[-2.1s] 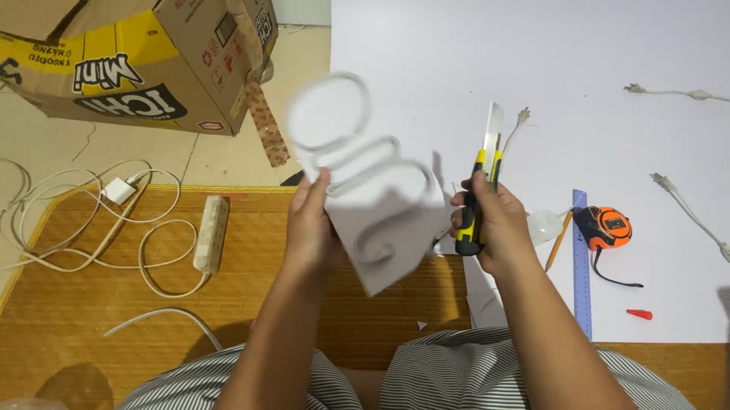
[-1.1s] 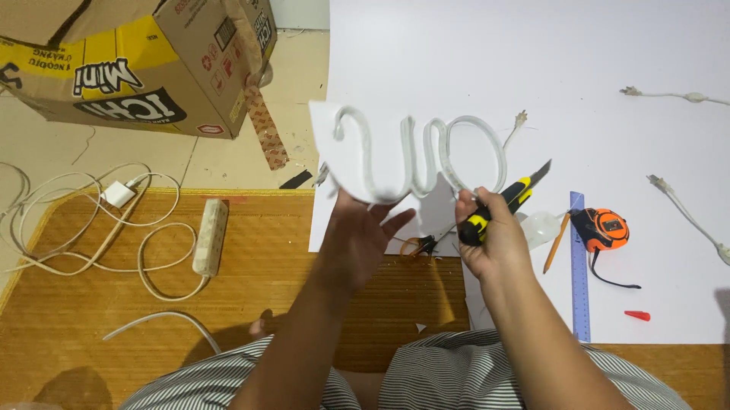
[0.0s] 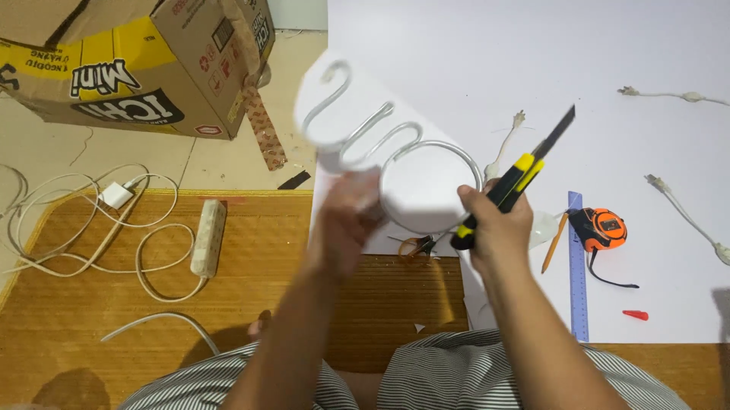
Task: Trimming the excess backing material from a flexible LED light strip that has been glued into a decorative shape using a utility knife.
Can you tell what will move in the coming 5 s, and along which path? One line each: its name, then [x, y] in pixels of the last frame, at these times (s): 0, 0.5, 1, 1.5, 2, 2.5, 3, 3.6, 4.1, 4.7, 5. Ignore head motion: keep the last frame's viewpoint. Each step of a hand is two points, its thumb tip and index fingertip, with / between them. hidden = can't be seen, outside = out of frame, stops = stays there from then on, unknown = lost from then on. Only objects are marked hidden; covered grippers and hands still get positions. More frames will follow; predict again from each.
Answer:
LED strip shape on white backing: [386, 146] [374, 145] [380, 176] [337, 157] [346, 162] [356, 175] [355, 153] [375, 162] [373, 162] [377, 161] [361, 151]
yellow and black utility knife: [511, 184] [487, 184] [455, 190] [413, 223] [415, 219] [415, 224] [436, 226] hidden hidden hidden [430, 248]
left hand: [370, 213]/[380, 169] [342, 177]/[349, 162] [352, 178]/[357, 206] [319, 149]/[336, 181] [332, 144]/[342, 188] [351, 173]/[363, 188] [367, 158]/[356, 187] [381, 176]/[365, 199] [381, 178]/[360, 196] [383, 177]/[374, 205] [378, 170]/[356, 194]
right hand: [462, 188]/[487, 190] [441, 197]/[463, 197] [413, 224]/[427, 209] [411, 236]/[407, 231] [411, 233]/[410, 227] [412, 237]/[409, 233] [438, 233]/[411, 248] [437, 227]/[411, 255] [423, 224]/[418, 262] [424, 218]/[410, 251] [422, 227]/[412, 249]

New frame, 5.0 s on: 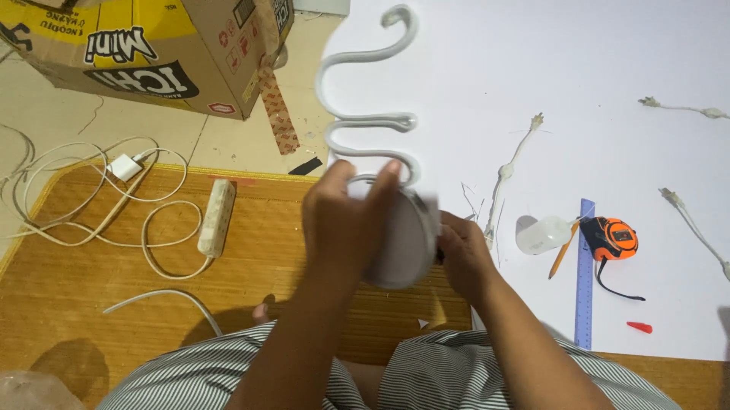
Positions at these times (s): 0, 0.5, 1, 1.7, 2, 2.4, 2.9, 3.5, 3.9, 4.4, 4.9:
LED strip shape on white backing: [379, 146] [353, 150] [406, 184] [455, 154] [426, 129] [444, 124] [479, 128] [511, 127] [491, 119] [445, 136] [405, 174]
yellow and black utility knife: [439, 248] [425, 221] [477, 208] [506, 207] [465, 218] [432, 219] [443, 220] [465, 226] [474, 234] [470, 230] [446, 236]
left hand: [396, 165]/[370, 190] [361, 149]/[348, 185] [418, 201]/[372, 205] [378, 170]/[379, 174] [345, 161]/[337, 155] [350, 164]/[320, 137] [371, 175]/[347, 143] [406, 187]/[368, 141] [384, 200]/[359, 136] [365, 232]/[381, 140] [372, 173]/[380, 187]
right hand: [433, 226]/[420, 248] [430, 216]/[419, 253] [455, 202]/[457, 212] [476, 192]/[493, 204] [467, 208]/[447, 221] [437, 219]/[422, 241] [445, 222]/[427, 241] [495, 216]/[456, 251] [465, 217]/[453, 249] [482, 222]/[453, 243] [444, 245]/[445, 258]

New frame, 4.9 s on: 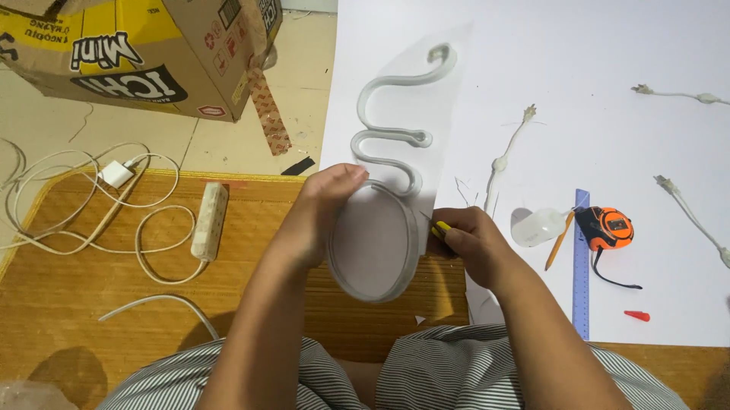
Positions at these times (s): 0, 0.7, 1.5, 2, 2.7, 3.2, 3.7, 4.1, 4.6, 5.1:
LED strip shape on white backing: [397, 169] [395, 168] [395, 166] [402, 171] [370, 156] [349, 145] [344, 138] [366, 159] [468, 151] [468, 143]
yellow and black utility knife: [440, 230] [440, 230] [439, 235] [444, 239] [466, 206] [486, 200] [493, 197] [477, 202] [507, 205] [498, 205]
left hand: [363, 169]/[373, 183] [403, 177]/[382, 203] [406, 184]/[384, 204] [409, 180]/[391, 208] [385, 173]/[362, 186] [368, 170]/[342, 180] [363, 161]/[339, 180] [386, 183]/[361, 192] [379, 194]/[375, 190] [372, 186]/[372, 175]
right hand: [438, 240]/[440, 253] [431, 233]/[437, 254] [432, 231]/[434, 255] [429, 228]/[434, 254] [431, 211]/[430, 198] [452, 197]/[452, 199] [472, 193]/[491, 180] [463, 181]/[446, 186] [489, 179]/[499, 189] [470, 187]/[479, 199]

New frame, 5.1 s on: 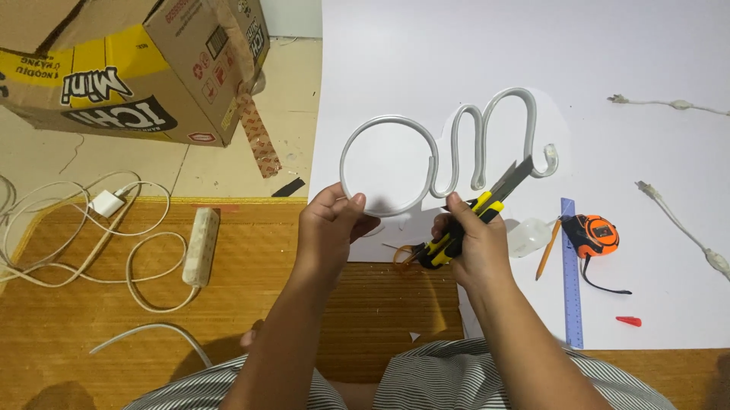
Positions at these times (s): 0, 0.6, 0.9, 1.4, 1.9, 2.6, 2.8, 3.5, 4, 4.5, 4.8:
LED strip shape on white backing: [447, 154] [444, 156] [427, 183] [422, 200] [389, 227] [345, 191] [351, 198] [420, 167] [406, 205] [364, 204] [376, 217]
yellow and black utility knife: [479, 212] [483, 210] [473, 216] [476, 209] [455, 204] [437, 233] [436, 236] [464, 217] [479, 210] [427, 210] [444, 232]
left hand: [357, 198]/[357, 187] [345, 197]/[351, 188] [377, 214]/[376, 208] [354, 189]/[328, 180] [390, 211]/[379, 221] [351, 184]/[345, 193] [345, 179]/[356, 198] [307, 195]/[361, 180] [344, 219]/[370, 211] [339, 187]/[347, 192] [363, 180]/[379, 171]
right hand: [452, 196]/[461, 207] [461, 188]/[471, 200] [458, 197]/[464, 206] [453, 200]/[461, 211] [430, 197]/[429, 214] [439, 221]/[411, 175] [439, 228]/[407, 175] [450, 192]/[458, 208] [455, 221]/[466, 215] [407, 232]/[400, 207] [465, 217]/[413, 191]

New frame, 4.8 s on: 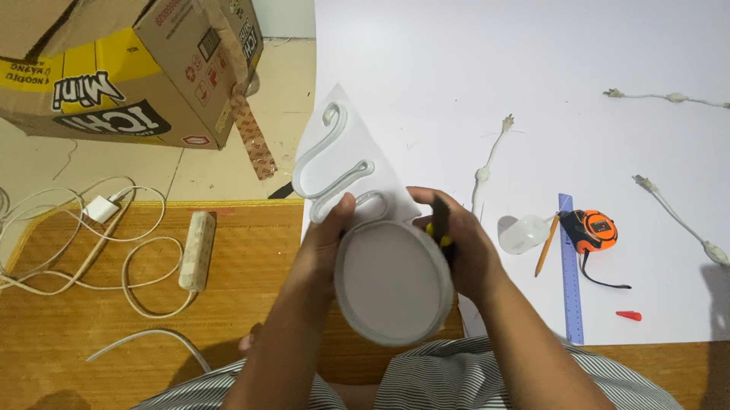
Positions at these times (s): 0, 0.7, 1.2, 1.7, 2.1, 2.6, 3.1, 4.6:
LED strip shape on white backing: [371, 216] [364, 243] [418, 165] [394, 209] [343, 183] [361, 194] [364, 199] [352, 193]
yellow and black utility knife: [439, 230] [452, 247] [472, 209] [465, 213] [410, 236] [425, 238] [425, 239] [409, 235]
left hand: [356, 179]/[373, 169] [362, 218]/[361, 200] [290, 185]/[353, 179] [366, 194]/[389, 199] [314, 164]/[339, 178] [337, 170]/[357, 184] [346, 173]/[366, 188] [336, 166]/[342, 184]
right hand: [460, 215]/[408, 189] [448, 242]/[405, 218] [450, 192]/[458, 203] [433, 217]/[444, 222] [420, 234]/[389, 228] [412, 236]/[409, 253] [408, 239]/[423, 257] [409, 228]/[411, 263]

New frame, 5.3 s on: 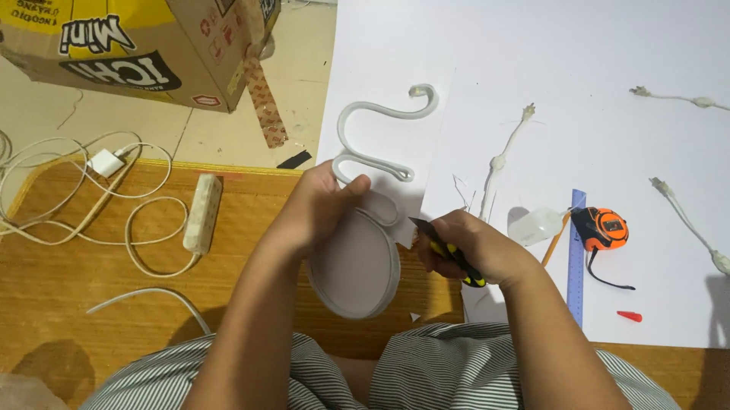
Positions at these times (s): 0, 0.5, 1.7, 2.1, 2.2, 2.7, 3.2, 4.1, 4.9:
LED strip shape on white backing: [374, 203] [380, 203] [379, 218] [382, 217] [376, 218] [377, 220] [382, 220] [389, 224] [392, 224]
yellow and black utility knife: [447, 252] [451, 252] [446, 264] [448, 265] [444, 264] [443, 266] [436, 262] [418, 262] [417, 262]
left hand: [368, 173]/[360, 177] [375, 168]/[372, 186] [377, 185]/[372, 196] [383, 184]/[376, 203] [378, 181]/[371, 198] [377, 185]/[371, 196] [388, 187]/[378, 203] [389, 196]/[388, 210] [394, 194]/[392, 208]
right hand: [435, 219]/[426, 270] [437, 223]/[429, 268] [429, 247]/[439, 288] [429, 244]/[439, 289] [425, 244]/[436, 287] [426, 249]/[438, 287] [424, 252]/[439, 290] [421, 262]/[441, 295] [420, 265]/[433, 292]

